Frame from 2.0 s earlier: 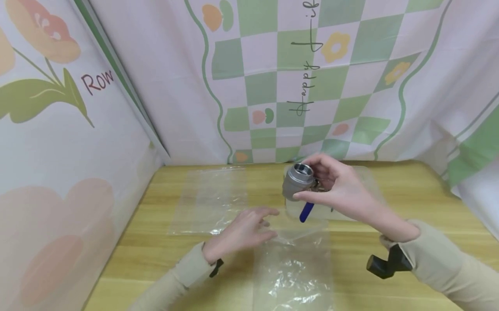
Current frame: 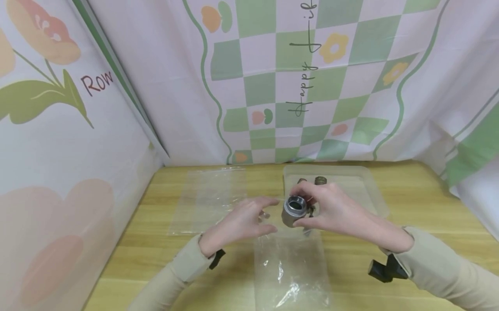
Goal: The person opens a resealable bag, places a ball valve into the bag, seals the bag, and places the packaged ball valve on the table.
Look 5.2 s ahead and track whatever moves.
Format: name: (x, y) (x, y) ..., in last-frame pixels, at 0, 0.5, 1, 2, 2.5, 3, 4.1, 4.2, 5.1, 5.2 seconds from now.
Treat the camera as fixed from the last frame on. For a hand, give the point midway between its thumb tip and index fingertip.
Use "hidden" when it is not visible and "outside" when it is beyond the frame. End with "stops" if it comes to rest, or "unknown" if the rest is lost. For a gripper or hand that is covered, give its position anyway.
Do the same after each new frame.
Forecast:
silver ball valve with blue handle: (295, 212) (294, 216) (290, 223) (286, 232) (282, 235) (281, 239) (272, 253) stops
clear resealable bag: (291, 263) (293, 262) (293, 263) (293, 270) (293, 273) (299, 273) (283, 260) stops
left hand: (288, 215) (290, 216) (291, 218) (295, 227) (294, 229) (290, 225) (284, 228) stops
right hand: (303, 212) (303, 216) (299, 222) (295, 235) (291, 237) (290, 241) (290, 268) (288, 266) (286, 261) (286, 260)

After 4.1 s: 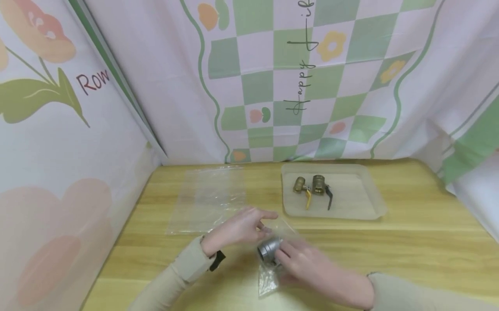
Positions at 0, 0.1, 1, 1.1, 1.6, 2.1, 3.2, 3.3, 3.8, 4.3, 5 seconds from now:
silver ball valve with blue handle: (270, 251) (269, 251) (268, 250) (268, 249) (268, 246) (268, 238) (273, 243) (273, 243) (273, 248) (275, 257) (277, 259)
clear resealable bag: (281, 258) (281, 258) (278, 257) (278, 257) (279, 259) (279, 255) (285, 246) (285, 246) (287, 239) (291, 235) (294, 236)
left hand: (282, 226) (283, 226) (282, 227) (283, 227) (277, 220) (269, 215) (258, 216) (258, 216) (259, 207) (260, 204) (269, 211)
right hand: (288, 267) (286, 265) (284, 259) (284, 259) (294, 255) (306, 240) (322, 220) (322, 220) (336, 215) (346, 209) (342, 210)

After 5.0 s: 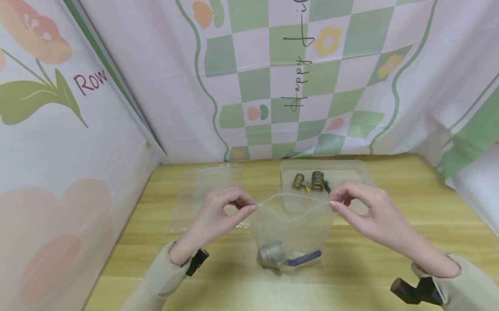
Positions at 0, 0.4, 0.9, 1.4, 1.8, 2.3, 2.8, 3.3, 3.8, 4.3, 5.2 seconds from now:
left hand: (266, 208) (263, 205) (274, 209) (277, 209) (285, 212) (287, 208) (290, 207) (295, 210) (290, 207) (272, 209) (256, 200)
right hand: (339, 206) (332, 205) (329, 208) (323, 209) (319, 210) (313, 208) (309, 206) (304, 210) (312, 205) (331, 206) (336, 200)

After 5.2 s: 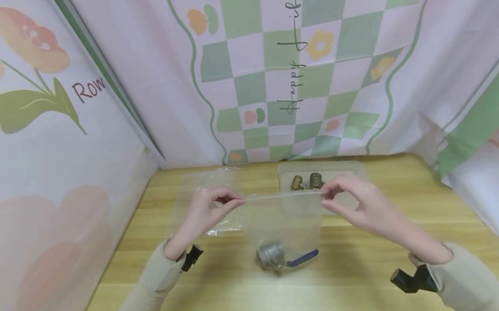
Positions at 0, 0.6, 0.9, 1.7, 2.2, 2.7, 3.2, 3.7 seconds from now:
silver ball valve with blue handle: (273, 255) (273, 254) (273, 252) (276, 257) (286, 269) (295, 277) (300, 278) (313, 278)
clear resealable bag: (283, 230) (282, 225) (280, 221) (282, 218) (291, 223) (299, 228) (304, 230) (319, 232)
left hand: (254, 202) (250, 196) (247, 192) (248, 185) (260, 187) (264, 191) (255, 200) (238, 205)
right hand: (332, 201) (322, 250) (319, 252) (325, 252) (339, 262) (349, 269) (356, 269) (372, 269)

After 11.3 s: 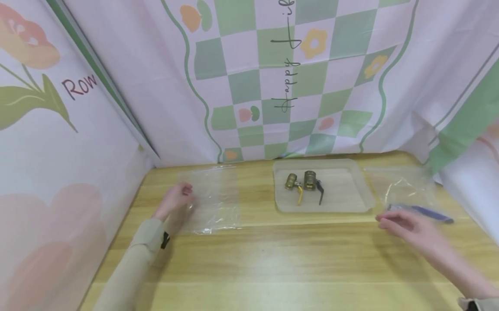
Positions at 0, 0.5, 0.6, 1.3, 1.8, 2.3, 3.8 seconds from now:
left hand: (204, 193) (204, 187) (204, 185) (204, 180) (202, 183) (202, 182) (209, 184)
right hand: (390, 221) (341, 227) (330, 228) (281, 226) (263, 217) (257, 213) (248, 212)

